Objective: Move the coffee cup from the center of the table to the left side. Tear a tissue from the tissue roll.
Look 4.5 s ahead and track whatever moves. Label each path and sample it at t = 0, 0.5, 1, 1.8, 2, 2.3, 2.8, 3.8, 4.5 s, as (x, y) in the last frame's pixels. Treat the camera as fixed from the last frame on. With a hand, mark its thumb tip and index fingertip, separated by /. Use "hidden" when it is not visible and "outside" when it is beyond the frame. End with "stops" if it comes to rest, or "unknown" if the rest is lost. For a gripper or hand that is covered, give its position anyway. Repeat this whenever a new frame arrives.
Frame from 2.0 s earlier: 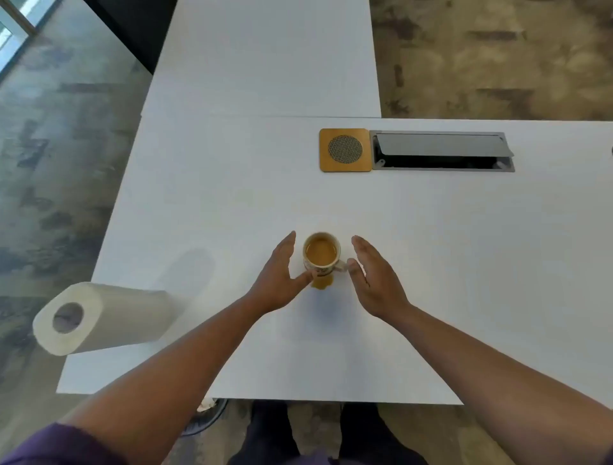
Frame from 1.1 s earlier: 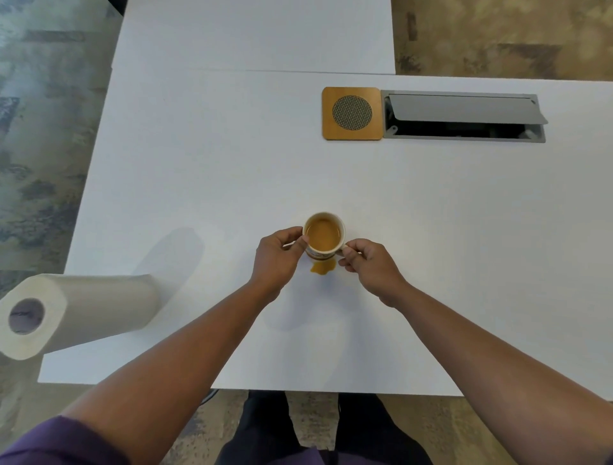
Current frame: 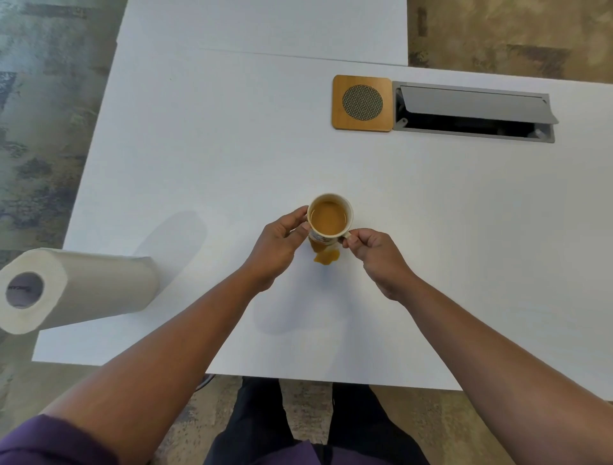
white coffee mug: (329, 218) (329, 215) (325, 214) (273, 197) (244, 174) (218, 143) (198, 134) (202, 141) (202, 141)
left hand: (307, 226)/(311, 208) (308, 218)/(317, 199) (302, 215)/(310, 197) (249, 192)/(262, 180) (220, 169)/(230, 156) (189, 141)/(196, 133) (178, 138)/(182, 128) (178, 158)/(177, 151) (105, 241)/(83, 213)
right hand: (349, 238)/(341, 246) (342, 239)/(334, 248) (331, 244)/(323, 247) (273, 229)/(268, 231) (244, 205)/(238, 203) (215, 171)/(210, 170) (195, 157)/(192, 162) (219, 180)/(218, 175) (141, 254)/(136, 242)

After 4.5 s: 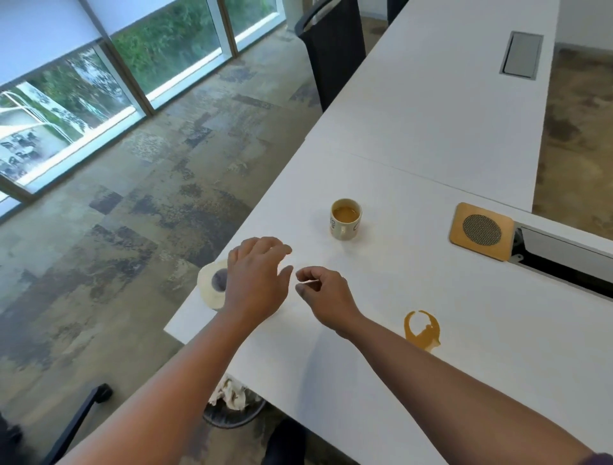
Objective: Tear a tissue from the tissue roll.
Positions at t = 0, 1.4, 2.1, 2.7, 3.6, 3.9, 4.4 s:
white paper towel roll: (218, 284) (263, 297) (263, 289) (258, 286) stops
white paper towel sheet: hidden hidden (292, 296) (292, 282) (295, 289) stops
left hand: (286, 269)/(282, 246) (275, 311)/(226, 256) (274, 298)/(256, 253) (271, 289)/(235, 243) (253, 295)/(260, 253) (259, 297)/(264, 268) (229, 305)/(261, 266)
right hand: (297, 286)/(295, 277) (285, 291)/(280, 296) (302, 297)/(302, 302) (313, 287)/(310, 270) (313, 278)/(310, 278) (320, 280)/(311, 274) (306, 276)/(297, 282)

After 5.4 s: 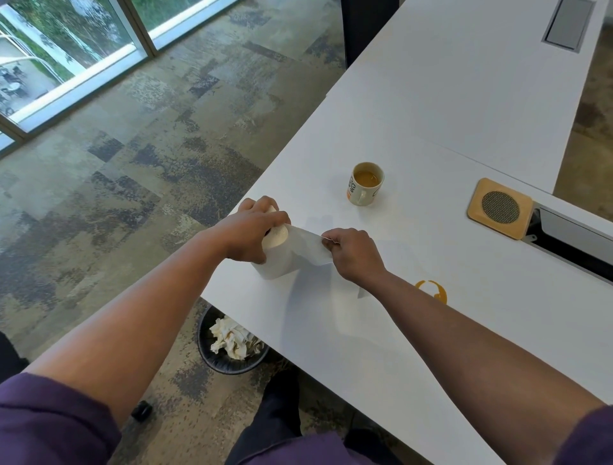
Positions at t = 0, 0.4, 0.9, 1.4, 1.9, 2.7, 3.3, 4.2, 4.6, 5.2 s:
white paper towel roll: (274, 249) (274, 253) (268, 275) (277, 275) (280, 277) (273, 279) (291, 238) (285, 238) (294, 251) (301, 258)
white paper towel sheet: (312, 250) (312, 252) (333, 277) (341, 270) (350, 262) (346, 267) (354, 255) (333, 255) (336, 260) (351, 266)
left hand: (258, 258)/(284, 227) (261, 261)/(284, 228) (263, 272)/(281, 239) (263, 270)/(280, 239) (257, 270)/(277, 240) (273, 266)/(279, 239) (282, 239)/(266, 211) (295, 276)/(260, 250) (309, 294)/(277, 250) (305, 243)/(304, 240)
right hand: (331, 242)/(321, 248) (331, 240)/(322, 249) (348, 257)/(346, 248) (363, 256)/(354, 254) (380, 246)/(372, 248) (371, 262)/(370, 253) (358, 264)/(357, 254) (364, 265)/(354, 267) (358, 275)/(361, 258) (375, 261)/(383, 257)

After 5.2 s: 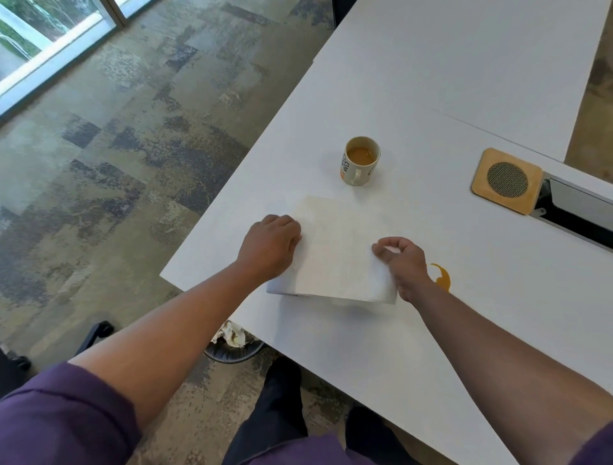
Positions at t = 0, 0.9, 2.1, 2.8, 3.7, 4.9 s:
white paper towel roll: (292, 249) (288, 247) (290, 247) (288, 247) (292, 248) (257, 228)
white paper towel sheet: (347, 253) (346, 245) (347, 245) (347, 248) (355, 269) (337, 272)
left hand: (295, 232)/(294, 228) (292, 211)/(295, 192) (293, 212)/(303, 193) (296, 212)/(303, 193) (308, 219)/(305, 195) (279, 219)/(246, 175)
right hand: (373, 247)/(381, 242) (381, 240)/(377, 245) (380, 211)/(385, 220) (380, 231)/(378, 238) (380, 272)/(381, 265) (362, 273)/(367, 264)

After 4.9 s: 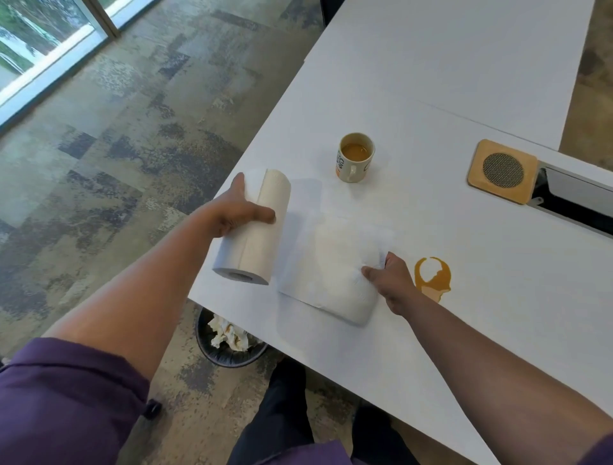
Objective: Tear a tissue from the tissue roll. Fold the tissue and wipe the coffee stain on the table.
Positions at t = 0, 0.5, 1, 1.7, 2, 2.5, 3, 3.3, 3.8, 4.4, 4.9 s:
white paper towel roll: (254, 228) (251, 248) (242, 230) (250, 222) (251, 232) (243, 229) (243, 229) (245, 227) (241, 229) stops
white paper towel sheet: (335, 267) (297, 268) (297, 268) (297, 268) (297, 268) (297, 268) (297, 268) (297, 268) (297, 268) (344, 266) (356, 262)
left hand: (275, 217)/(242, 175) (271, 220)/(261, 239) (260, 201)/(257, 222) (260, 196)/(244, 210) (246, 220)/(232, 226) (234, 209)/(228, 206) (235, 214)/(228, 199) (236, 212)/(225, 206) (228, 207)/(227, 185) (330, 275)/(307, 247) (335, 271)/(321, 254)
right hand: (361, 269)/(366, 260) (288, 282)/(303, 220) (235, 261)/(263, 234) (245, 222)/(264, 195) (248, 214)/(245, 186) (233, 210)/(250, 197) (232, 205)/(232, 196) (235, 206)/(238, 193) (259, 192)/(259, 190) (350, 285)/(366, 258) (347, 278)/(359, 270)

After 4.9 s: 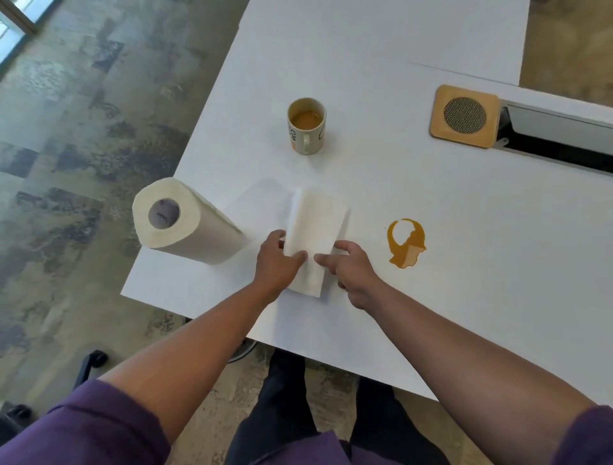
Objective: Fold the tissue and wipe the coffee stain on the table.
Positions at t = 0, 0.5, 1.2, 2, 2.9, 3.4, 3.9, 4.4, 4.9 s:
white paper towel sheet: (314, 240) (331, 222) (403, 234) (402, 242) (424, 260) (428, 258) (449, 251) (452, 248) (424, 267)
left hand: (305, 251)/(288, 236) (338, 226)/(345, 211) (410, 232)/(406, 214) (397, 221)/(396, 209) (395, 223)/(417, 216) (413, 237)/(406, 201) (395, 284)/(418, 247) (391, 278)/(402, 260) (390, 251)/(379, 251)
right hand: (317, 257)/(329, 246) (358, 241)/(349, 238) (434, 224)/(434, 228) (427, 236)/(437, 243) (440, 241)/(438, 231) (446, 238)/(446, 226) (457, 231)/(458, 225) (468, 235)/(469, 231) (440, 280)/(449, 271)

